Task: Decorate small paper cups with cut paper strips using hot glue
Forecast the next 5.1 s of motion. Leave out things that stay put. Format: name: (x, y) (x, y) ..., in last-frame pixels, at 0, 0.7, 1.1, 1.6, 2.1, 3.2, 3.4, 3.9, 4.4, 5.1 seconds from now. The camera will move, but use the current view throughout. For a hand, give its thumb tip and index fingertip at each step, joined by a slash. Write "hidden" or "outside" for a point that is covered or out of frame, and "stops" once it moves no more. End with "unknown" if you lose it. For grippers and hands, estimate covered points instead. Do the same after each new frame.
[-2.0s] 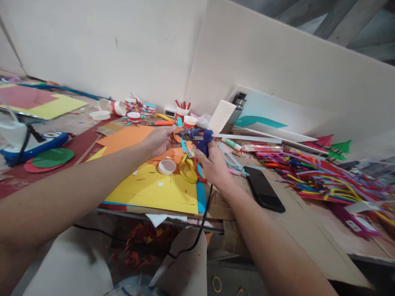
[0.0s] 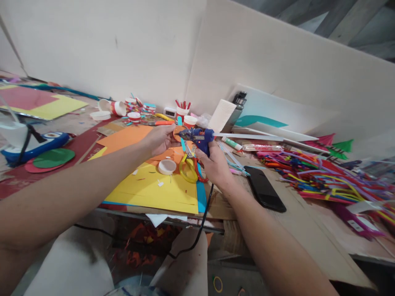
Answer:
blue hot glue gun: (202, 136) (213, 134) (210, 136) (221, 143) hidden (222, 154) stops
cup piece with orange disc and blue strips: (178, 133) (179, 132) (177, 128) (172, 129) (171, 128) (176, 128) (177, 127) (176, 124) (174, 126) (171, 125)
white cut paper cup base: (167, 167) (167, 167) (167, 167) (167, 167) (167, 167) (185, 138) (190, 139) (172, 168) (174, 170) (169, 167)
left hand: (177, 125)/(183, 128) (176, 124)/(183, 126) (172, 120)/(179, 122) (167, 120)/(173, 120) (165, 120)/(172, 120) (174, 120)/(179, 122) (173, 119)/(179, 122) (175, 117)/(175, 121) (170, 119)/(172, 121) (168, 117)/(171, 119)
right hand: (196, 148)/(196, 135) (207, 141)/(207, 143) (204, 145)/(203, 147) (217, 144)/(216, 148) unknown

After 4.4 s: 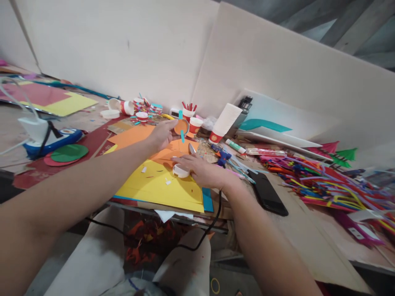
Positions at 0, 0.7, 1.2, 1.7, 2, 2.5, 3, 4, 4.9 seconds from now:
cup piece with orange disc and blue strips: (181, 127) (179, 126) (179, 125) (189, 130) (194, 133) (197, 132) (197, 134) (200, 133) (192, 134)
white cut paper cup base: (181, 170) (176, 167) (180, 153) (197, 138) (199, 138) (201, 137) (201, 137) (203, 136) (193, 134)
left hand: (178, 120)/(181, 123) (176, 119)/(179, 121) (177, 119)/(181, 121) (187, 123)/(191, 125) (195, 127)/(202, 125) (197, 129)/(204, 128) (197, 128)/(204, 129) (200, 129)/(207, 128) (191, 134)/(199, 129)
right hand: (190, 175)/(167, 162) (172, 174)/(177, 153) (177, 163)/(176, 143) (191, 144)/(202, 129) (194, 143)/(205, 129) (198, 144)/(205, 129) (197, 144)/(207, 129) (197, 141)/(208, 128) (194, 144)/(200, 126)

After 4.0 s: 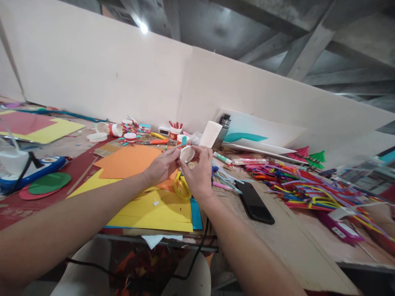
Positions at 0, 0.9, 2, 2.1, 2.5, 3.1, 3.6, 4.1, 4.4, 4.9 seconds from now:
white cut paper cup base: (187, 154) (178, 152) (178, 154) (178, 154) (179, 154) (182, 156) (184, 157) stops
left hand: (182, 148)/(189, 147) (176, 153)/(184, 147) (176, 148)/(182, 149) (177, 148)/(183, 149) (178, 149)/(185, 150) (186, 156)/(188, 153) (188, 159)/(190, 152) (188, 160)/(190, 155) (188, 158)/(189, 155) (186, 157)/(189, 152)
right hand: (181, 159)/(190, 147) (179, 162)/(184, 145) (183, 159)/(179, 154) (183, 159)/(178, 154) (183, 160)/(179, 154) (187, 157)/(189, 149) (189, 155)/(188, 150) (191, 156)/(188, 148) (189, 156)/(189, 146) (190, 157)/(189, 151)

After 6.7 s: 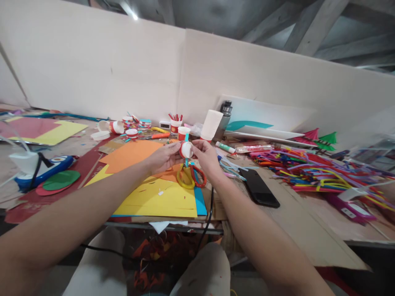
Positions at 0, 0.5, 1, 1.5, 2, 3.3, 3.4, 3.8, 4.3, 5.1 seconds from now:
cup piece with orange disc and blue strips: (185, 150) (183, 145) (182, 146) (177, 144) (179, 147) (184, 151) (183, 151) (183, 153) (184, 155) (170, 145)
white cut paper cup base: (188, 150) (186, 146) (185, 148) (178, 144) (180, 148) (184, 152) (184, 152) (183, 154) (185, 156) (169, 143)
left hand: (183, 143)/(189, 144) (182, 142)/(188, 138) (188, 148)/(190, 144) (178, 143)/(180, 141) (182, 146)/(183, 144) (184, 148)/(184, 149) (183, 147)/(184, 148) (184, 149)/(183, 151) (184, 152)/(183, 153) (170, 140)/(171, 141)
right hand: (190, 145)/(191, 143) (182, 150)/(187, 138) (183, 154)/(185, 139) (193, 146)/(193, 144) (188, 147)/(188, 146) (184, 153)/(184, 151) (183, 152)/(184, 151) (186, 151)/(184, 152) (188, 153)/(183, 152) (191, 148)/(188, 151)

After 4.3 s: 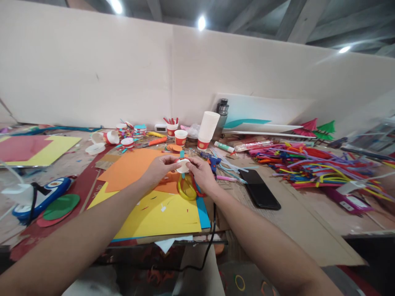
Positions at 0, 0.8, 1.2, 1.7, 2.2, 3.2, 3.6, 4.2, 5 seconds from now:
cup piece with orange disc and blue strips: (183, 165) (167, 155) (176, 161) stops
white cut paper cup base: (183, 166) (167, 153) (176, 162) (181, 164) (183, 165) (184, 162) stops
left hand: (182, 164)/(181, 163) (167, 150)/(168, 150) (177, 156)/(176, 157) (176, 152)/(186, 157) (177, 155)/(188, 157) (173, 152)/(184, 156) stops
right hand: (186, 163)/(181, 162) (190, 158)/(187, 160) (184, 161)/(184, 159) (183, 162)/(186, 160) (185, 164)/(188, 153) (181, 167)/(184, 154) (179, 170)/(182, 156) (178, 168)/(182, 157) (179, 166)/(181, 155)

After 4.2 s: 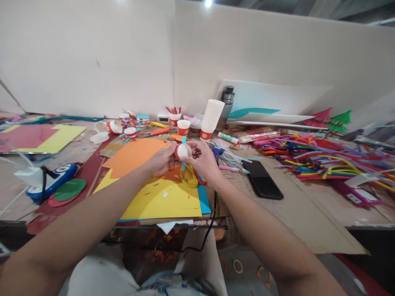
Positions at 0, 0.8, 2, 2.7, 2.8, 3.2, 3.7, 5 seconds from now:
left hand: (177, 141)/(187, 146) (176, 141)/(187, 145) (189, 152)/(190, 151) (187, 155)/(185, 150) (186, 155)/(184, 150) (185, 154)/(183, 152) (185, 154)/(183, 150) (179, 140)/(184, 145)
right hand: (181, 156)/(185, 145) (182, 154)/(184, 144) (186, 150)/(188, 150) (186, 151)/(190, 151) (186, 151)/(189, 151) (186, 153)/(189, 152) (186, 152)/(188, 150) (183, 155)/(187, 144)

